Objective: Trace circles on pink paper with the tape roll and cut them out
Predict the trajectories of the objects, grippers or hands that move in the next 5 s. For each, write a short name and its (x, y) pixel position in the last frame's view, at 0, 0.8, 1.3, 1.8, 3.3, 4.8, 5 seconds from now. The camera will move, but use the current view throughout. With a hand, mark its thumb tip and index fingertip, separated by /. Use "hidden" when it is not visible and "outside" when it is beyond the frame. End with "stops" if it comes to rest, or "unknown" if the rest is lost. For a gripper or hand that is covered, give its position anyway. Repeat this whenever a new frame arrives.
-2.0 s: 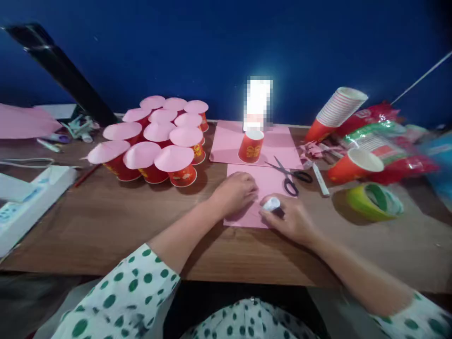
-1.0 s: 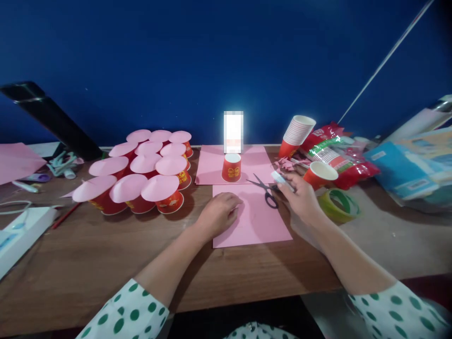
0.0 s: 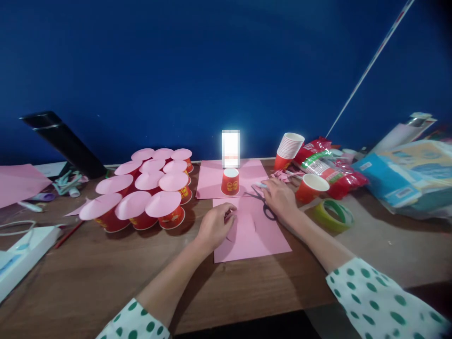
pink paper circle: (242, 223) (245, 201) stops
left hand: (234, 215)/(237, 211) (239, 209)/(239, 210) (241, 212)/(241, 214) (244, 212)/(243, 214) (252, 221)/(242, 204) (248, 215)/(239, 199) (244, 213)/(233, 199)
right hand: (264, 188)/(261, 185) (253, 206)/(251, 208) (251, 206)/(253, 210) (251, 206)/(251, 207) (246, 215)/(245, 202) stops

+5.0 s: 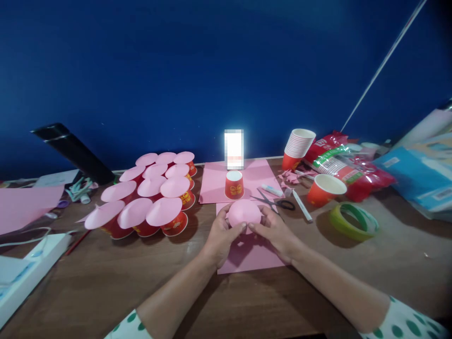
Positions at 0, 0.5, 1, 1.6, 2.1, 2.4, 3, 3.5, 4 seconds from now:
pink paper circle: (245, 213) (243, 217) (243, 217) (242, 217) (248, 210) (272, 190) (277, 189) (276, 190) (268, 195)
left hand: (248, 222)/(237, 204) (245, 219)/(236, 203) (246, 219)/(233, 204) (243, 218)/(232, 203) (236, 211)/(231, 203) (248, 227)/(249, 218) (256, 245)/(255, 236) (254, 242)/(252, 233) (254, 243)/(251, 235)
right hand: (249, 224)/(250, 211) (248, 227)/(248, 213) (246, 231)/(247, 213) (247, 231)/(247, 211) (259, 212)/(259, 202) (279, 194)/(283, 185) (284, 192)/(289, 182) (283, 193)/(287, 184) (275, 197)/(279, 185)

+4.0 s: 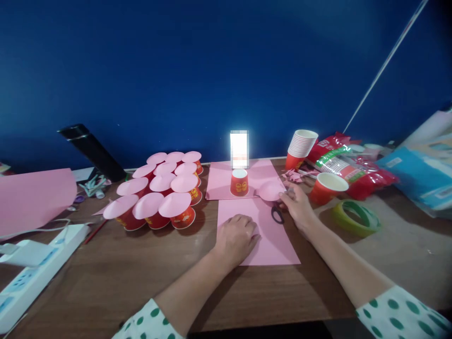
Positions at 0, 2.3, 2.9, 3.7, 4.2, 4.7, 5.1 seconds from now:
white glue tube: hidden hidden hidden (270, 178) (248, 200) (248, 204) (247, 204)
left hand: (258, 236)/(256, 229) (255, 233)/(255, 231) (256, 231)/(254, 227) (255, 212)/(253, 203) (248, 195)/(250, 199) (249, 201)/(252, 203) (249, 201)/(251, 203)

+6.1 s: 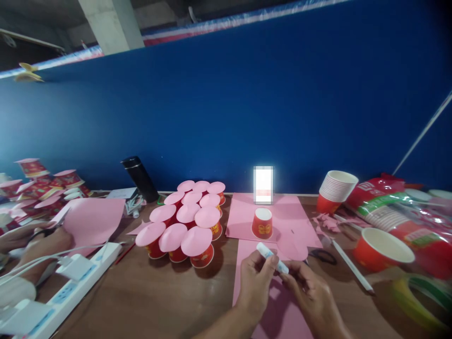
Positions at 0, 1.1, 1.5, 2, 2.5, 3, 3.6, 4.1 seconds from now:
white glue tube: (273, 258) (279, 263) (280, 264) (289, 256) (300, 248) (309, 246) (313, 242) (317, 250)
red paper cup: (263, 223) (263, 223) (263, 223) (263, 223) (263, 223) (264, 221) (267, 255) (277, 270)
left hand: (278, 254)/(279, 256) (279, 256)/(284, 256) (274, 255)/(280, 249) (271, 252)/(283, 250) (270, 241)/(257, 227) (277, 230)/(261, 210) (270, 254)/(259, 231) (285, 275)/(277, 247)
right hand: (283, 273)/(279, 268) (280, 275)/(280, 267) (282, 273)/(277, 260) (293, 266)/(284, 259) (304, 256)/(300, 243) (314, 253)/(308, 246) (312, 247)/(315, 243) (320, 250)/(316, 254)

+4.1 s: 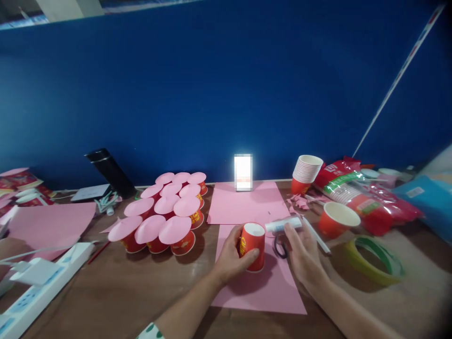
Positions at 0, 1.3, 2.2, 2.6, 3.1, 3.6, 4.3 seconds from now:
red paper cup: (252, 247) (247, 245) (239, 238) (245, 243) (240, 237) (249, 245) (250, 250)
left hand: (257, 249)/(252, 226) (242, 230)/(247, 224) (224, 218)/(238, 224) (238, 228)/(241, 219) (237, 227)/(246, 225) (243, 233)/(252, 229) (252, 243)/(254, 232)

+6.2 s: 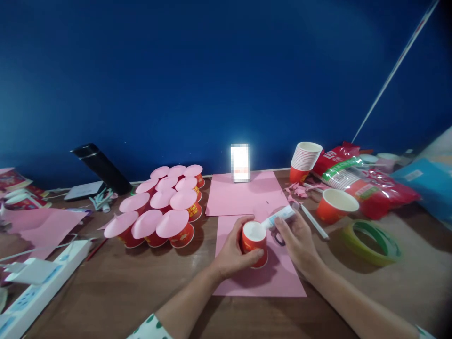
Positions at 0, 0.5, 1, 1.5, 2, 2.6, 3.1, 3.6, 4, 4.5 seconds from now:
white glue tube: (278, 217) (278, 222) (281, 226) (281, 226) (284, 222) (282, 230) (283, 228) (281, 229) (282, 234) (282, 235)
red paper cup: (254, 244) (251, 237) stops
right hand: (276, 217)/(277, 219) (272, 227)/(273, 223) (273, 228)/(276, 226) (273, 227)/(277, 226) (277, 223)/(280, 223) (273, 231)/(279, 229) (276, 227)/(282, 226) (272, 229)/(274, 228) (272, 233)/(276, 232) (272, 234)/(277, 234)

